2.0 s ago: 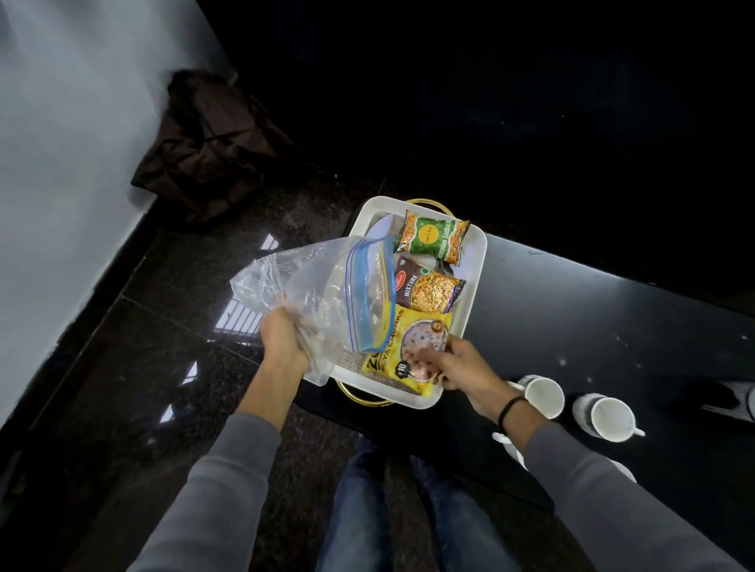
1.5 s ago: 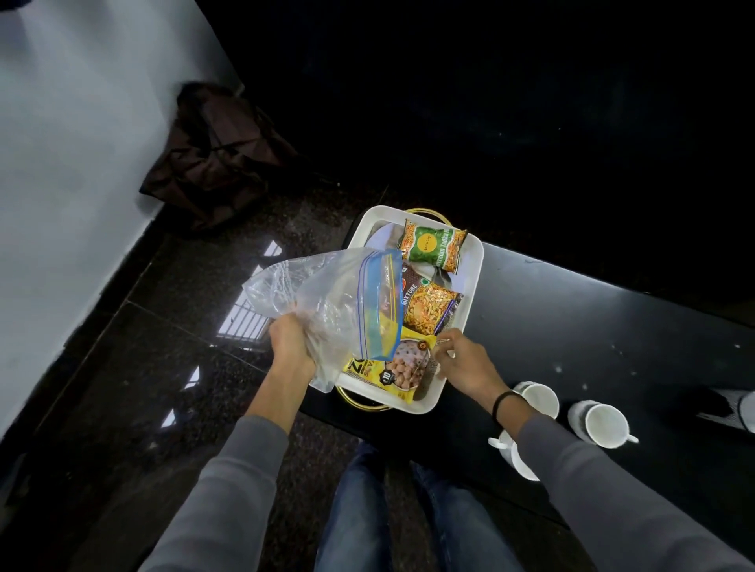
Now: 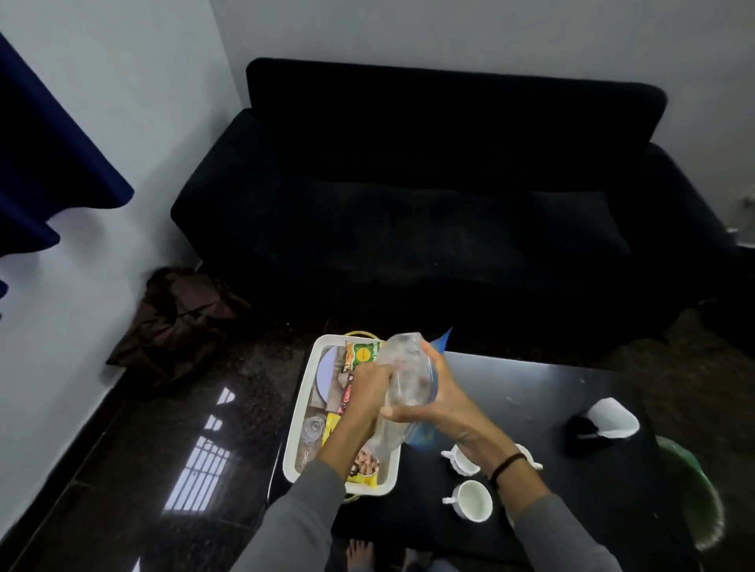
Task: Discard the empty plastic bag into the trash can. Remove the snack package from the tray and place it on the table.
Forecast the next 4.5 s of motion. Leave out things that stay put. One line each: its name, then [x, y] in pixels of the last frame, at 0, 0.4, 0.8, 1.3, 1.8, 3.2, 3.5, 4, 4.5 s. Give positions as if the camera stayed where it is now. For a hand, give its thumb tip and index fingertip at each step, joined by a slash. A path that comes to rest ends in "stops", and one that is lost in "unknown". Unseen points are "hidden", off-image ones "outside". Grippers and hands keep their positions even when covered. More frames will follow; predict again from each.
clear plastic zip bag: [409, 380] [416, 394] [503, 411] [718, 470] outside [712, 499] [720, 495] [717, 485] [713, 470]
left hand: [396, 371]/[403, 378] [417, 347]/[408, 345] [505, 348]/[505, 366] [670, 395]/[661, 398] outside [703, 489]/[694, 477] [709, 485]/[704, 478] [721, 454]/[737, 445] [586, 391]/[588, 376]
right hand: [384, 417]/[410, 343] [424, 381]/[427, 370] [506, 356]/[511, 359] [700, 401]/[689, 427] outside [709, 501]/[715, 508] [716, 490]/[715, 492] [727, 454]/[730, 451] [596, 385]/[598, 382]

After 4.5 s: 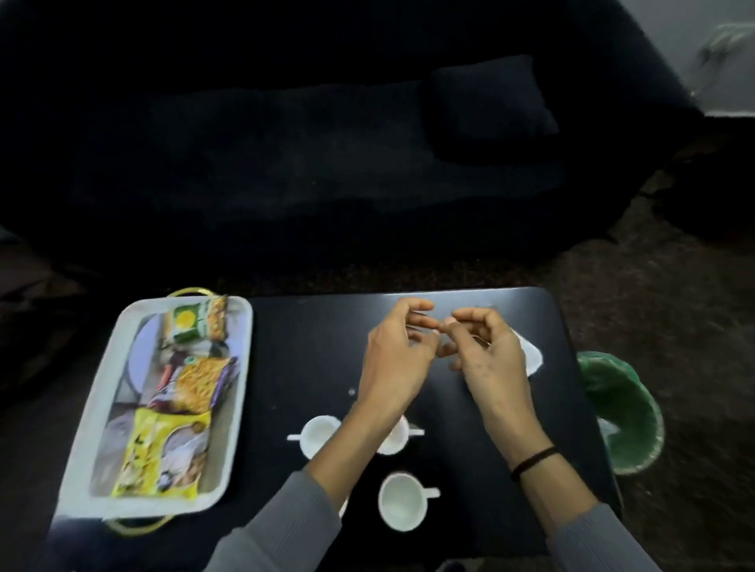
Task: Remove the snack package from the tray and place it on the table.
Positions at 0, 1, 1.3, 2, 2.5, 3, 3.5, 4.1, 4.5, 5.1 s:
yellow soya chunks packet: [165, 453] [170, 462] [159, 459] [177, 367] [248, 369] [288, 352] [304, 338] stops
brown mixture snack packet: [192, 383] [192, 383] [192, 383] [192, 383] [192, 383] [192, 383] [192, 383] [192, 383] [192, 383] [178, 395]
left hand: [434, 331]/[437, 307] [142, 429]/[127, 437] [136, 428]/[133, 430] [153, 352]/[145, 346] [213, 330]/[222, 330] [256, 307]/[274, 311] [282, 336]/[274, 324] [292, 356]/[294, 329] [225, 369]/[224, 352] [157, 388]/[160, 397]
right hand: [449, 320]/[452, 315] [179, 435]/[181, 426] [154, 452]/[180, 421] [168, 364]/[181, 353] [240, 352]/[244, 353] [292, 327]/[288, 336] [324, 320]/[335, 318] [310, 353]/[308, 336] [245, 371]/[242, 360] [166, 429]/[166, 382]

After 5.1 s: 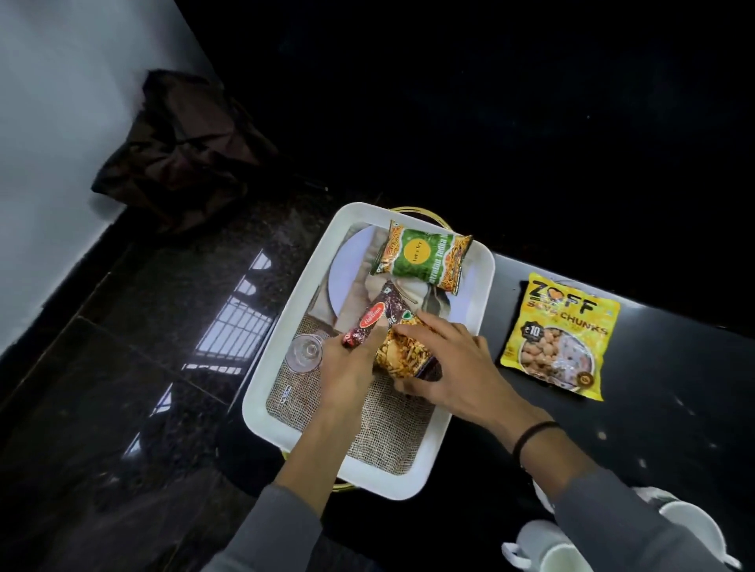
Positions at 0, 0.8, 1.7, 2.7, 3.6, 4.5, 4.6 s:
brown mixture snack packet: [395, 339] [451, 357] [632, 387] [661, 369] stops
green snack packet: [423, 256] [423, 256] [423, 256] [423, 256] [425, 254] [414, 295] [424, 292]
left hand: [385, 324]/[380, 335] [418, 301]/[439, 316] [648, 365]/[602, 333] [610, 368]/[604, 323] [403, 275]/[375, 264] [430, 283]/[409, 283] [440, 284]/[415, 277]
right hand: [389, 382]/[393, 320] [438, 354]/[457, 340] [686, 361]/[652, 378] [642, 388]/[649, 346] [424, 295]/[429, 246] [432, 297]/[429, 291] [443, 297]/[448, 284]

